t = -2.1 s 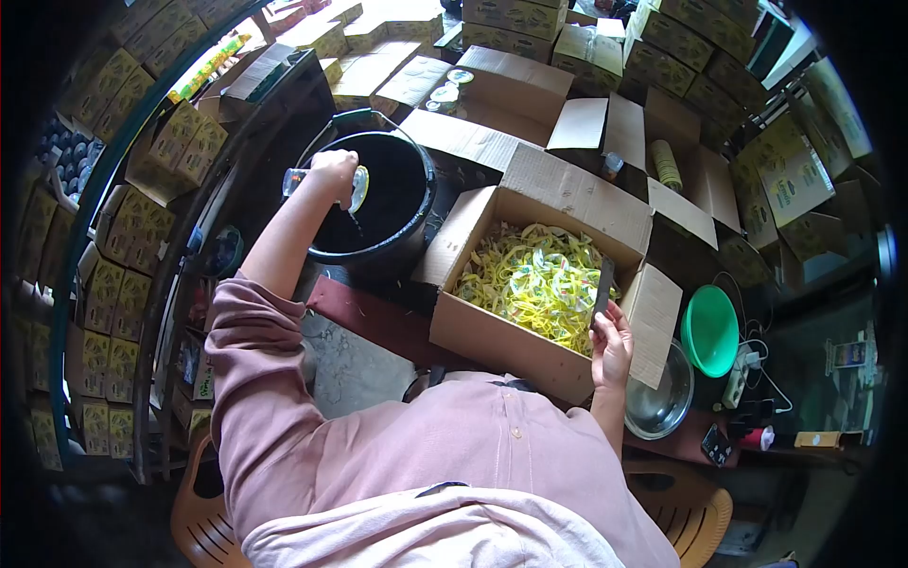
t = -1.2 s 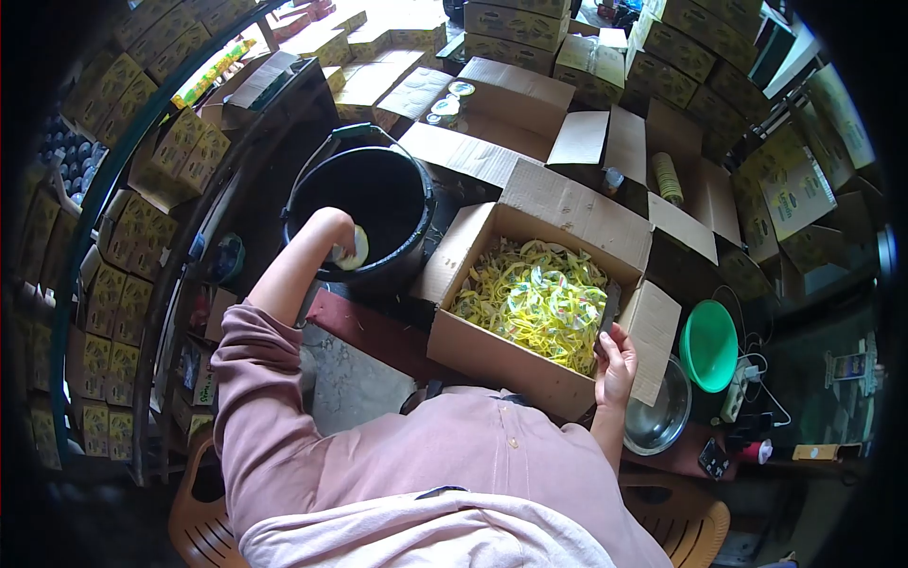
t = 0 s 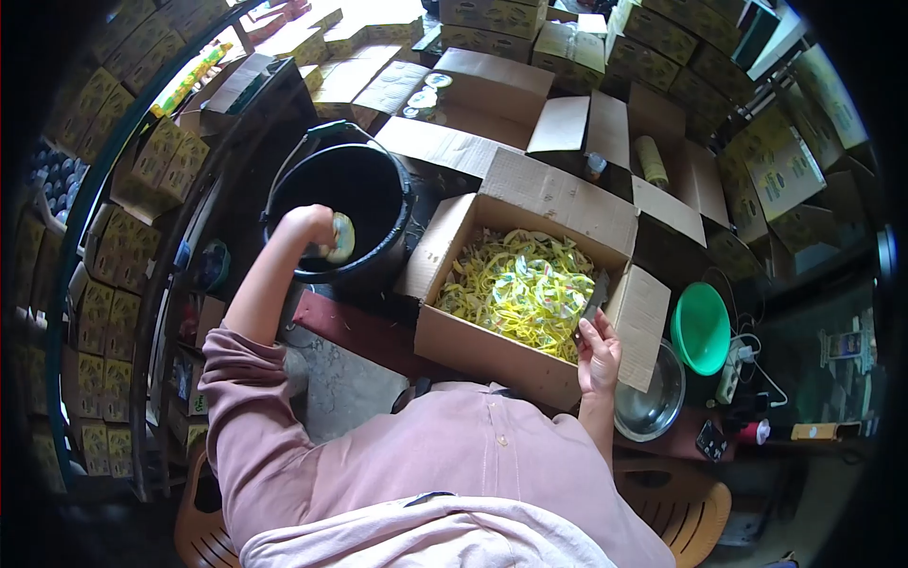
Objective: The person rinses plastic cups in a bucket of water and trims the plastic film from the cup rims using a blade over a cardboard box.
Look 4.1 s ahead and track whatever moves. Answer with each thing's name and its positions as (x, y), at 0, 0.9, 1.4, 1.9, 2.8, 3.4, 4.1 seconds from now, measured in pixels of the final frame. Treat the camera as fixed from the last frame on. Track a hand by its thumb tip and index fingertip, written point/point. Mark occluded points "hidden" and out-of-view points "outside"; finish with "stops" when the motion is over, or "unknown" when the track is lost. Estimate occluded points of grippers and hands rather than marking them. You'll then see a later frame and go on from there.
clear plastic cup with yellow rim: (335, 237) (392, 200) (524, 244) (523, 248) (550, 279) (532, 249) (505, 266)
flat metal blade: (596, 298) (581, 291) (571, 253) (557, 250) (588, 255) (579, 251) (564, 247)
left hand: (334, 252)/(319, 241) (394, 202)/(393, 177) (525, 280)/(526, 217) (520, 281)/(518, 216) (543, 324)/(565, 265) (530, 292)/(544, 229) (496, 297)/(510, 242)
right hand: (583, 323)/(592, 306) (574, 311)/(579, 298) (607, 273)/(602, 256) (592, 272)/(588, 250) (588, 271)/(584, 244) (612, 266)/(613, 246) (594, 275)/(571, 241)

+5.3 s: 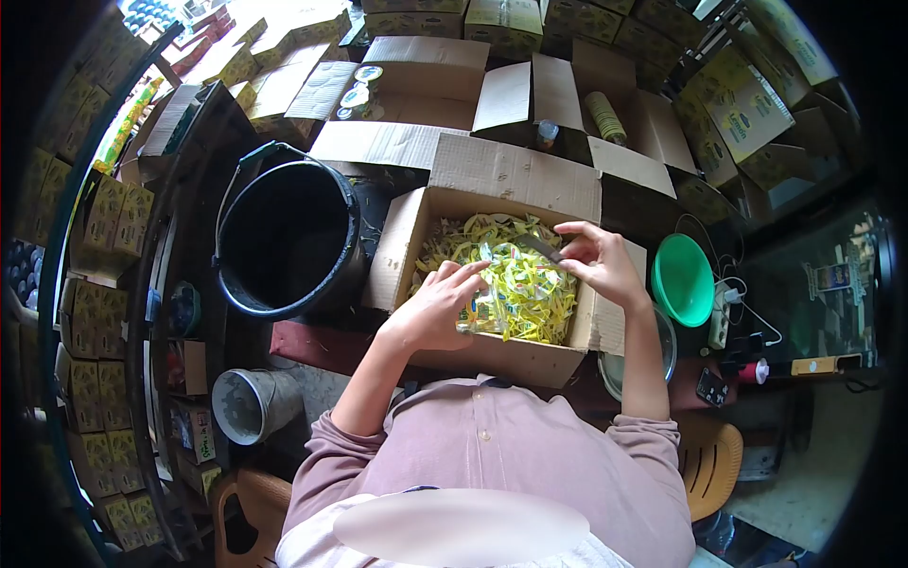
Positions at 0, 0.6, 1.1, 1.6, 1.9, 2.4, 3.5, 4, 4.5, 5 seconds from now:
clear plastic cup with yellow rim: (480, 302) (480, 302) (474, 269) (474, 258) (476, 263) (482, 274) (484, 283) (498, 282) stops
flat metal blade: (542, 250) (521, 267) (551, 229) (518, 260) (514, 275) (516, 283) (533, 285) (524, 282) stops
left hand: (463, 334)/(481, 289) (461, 336)/(483, 294) (471, 300)/(469, 253) (467, 291)/(460, 236) (467, 295)/(463, 238) (467, 301)/(464, 241) (487, 314)/(473, 249) (501, 315)/(491, 250) (495, 309)/(492, 239) (496, 312)/(492, 239)
right hand: (564, 267)/(558, 230) (541, 281)/(532, 250) (559, 252)/(557, 229) (557, 275)/(545, 262) (554, 281)/(545, 273) (556, 289)/(545, 287) (559, 295)/(560, 272) (547, 293)/(543, 267) (562, 277)/(562, 241) (564, 280)/(568, 248)

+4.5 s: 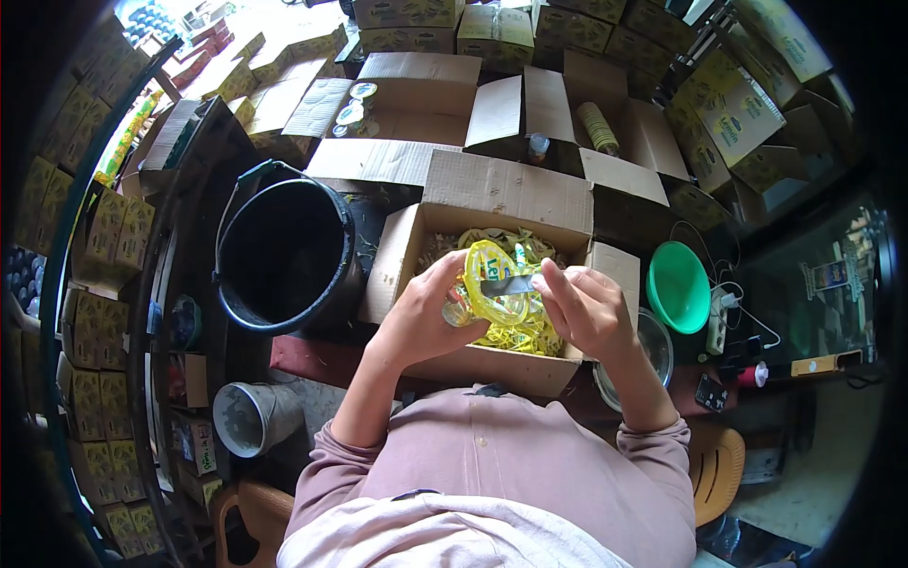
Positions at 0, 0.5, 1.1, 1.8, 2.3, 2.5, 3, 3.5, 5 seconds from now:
clear plastic cup with yellow rim: (485, 287) (485, 292) (499, 295) (502, 302) (487, 290) (484, 291) (495, 306) (509, 320) (495, 337)
flat metal blade: (509, 285) (512, 292) (523, 298) (542, 288) (530, 280) (527, 299) (518, 299) (522, 297) (509, 306)
left hand: (483, 323)/(479, 255) (484, 326)/(478, 256) (495, 329)/(491, 256) (509, 340)/(502, 270) (500, 332)/(491, 258) (500, 330)/(486, 257) (501, 344)/(492, 270) (507, 363)/(525, 294) (486, 369)/(508, 359)
right hand: (547, 290)/(543, 256) (548, 293)/(549, 263) (558, 300)/(567, 271) (554, 293)/(569, 256) (566, 291)/(556, 281) (561, 314)/(553, 302) (553, 318)/(546, 303) (549, 308)/(550, 300) (536, 311)/(531, 301)

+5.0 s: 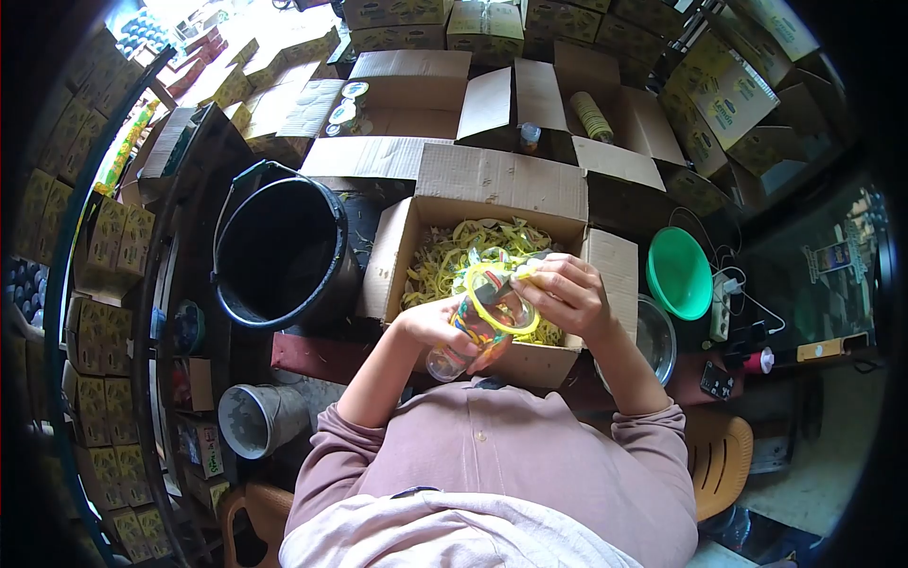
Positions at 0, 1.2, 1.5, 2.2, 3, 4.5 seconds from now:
clear plastic cup with yellow rim: (484, 321) (488, 315) (490, 310) (470, 265) (478, 263) (487, 269)
flat metal blade: (498, 290) (503, 282) (525, 270) (548, 261) (533, 269) (534, 251)
left hand: (476, 354)/(498, 344) (487, 355)/(512, 330) (484, 360)/(515, 325) (495, 294)/(460, 237) (502, 303)/(468, 233) (505, 308)/(483, 243)
right hand: (526, 294)/(519, 284) (526, 285)/(531, 282) (519, 259)/(520, 244) (546, 282)/(553, 263) (526, 288)/(538, 279) (530, 271)/(537, 259)

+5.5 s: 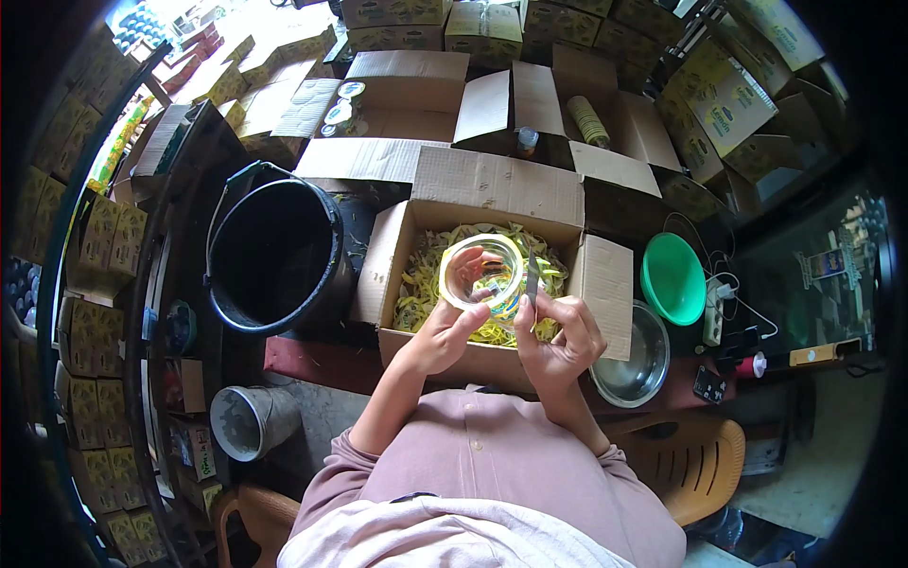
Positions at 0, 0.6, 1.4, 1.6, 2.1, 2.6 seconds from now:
clear plastic cup with yellow rim: (482, 277) (488, 284) (491, 288) (491, 291) (493, 294) (496, 305)
left hand: (485, 307)/(478, 248) (496, 323)/(486, 258) (493, 327)/(487, 259) (497, 333)/(489, 262) (495, 333)/(490, 265) (492, 347)/(498, 277)

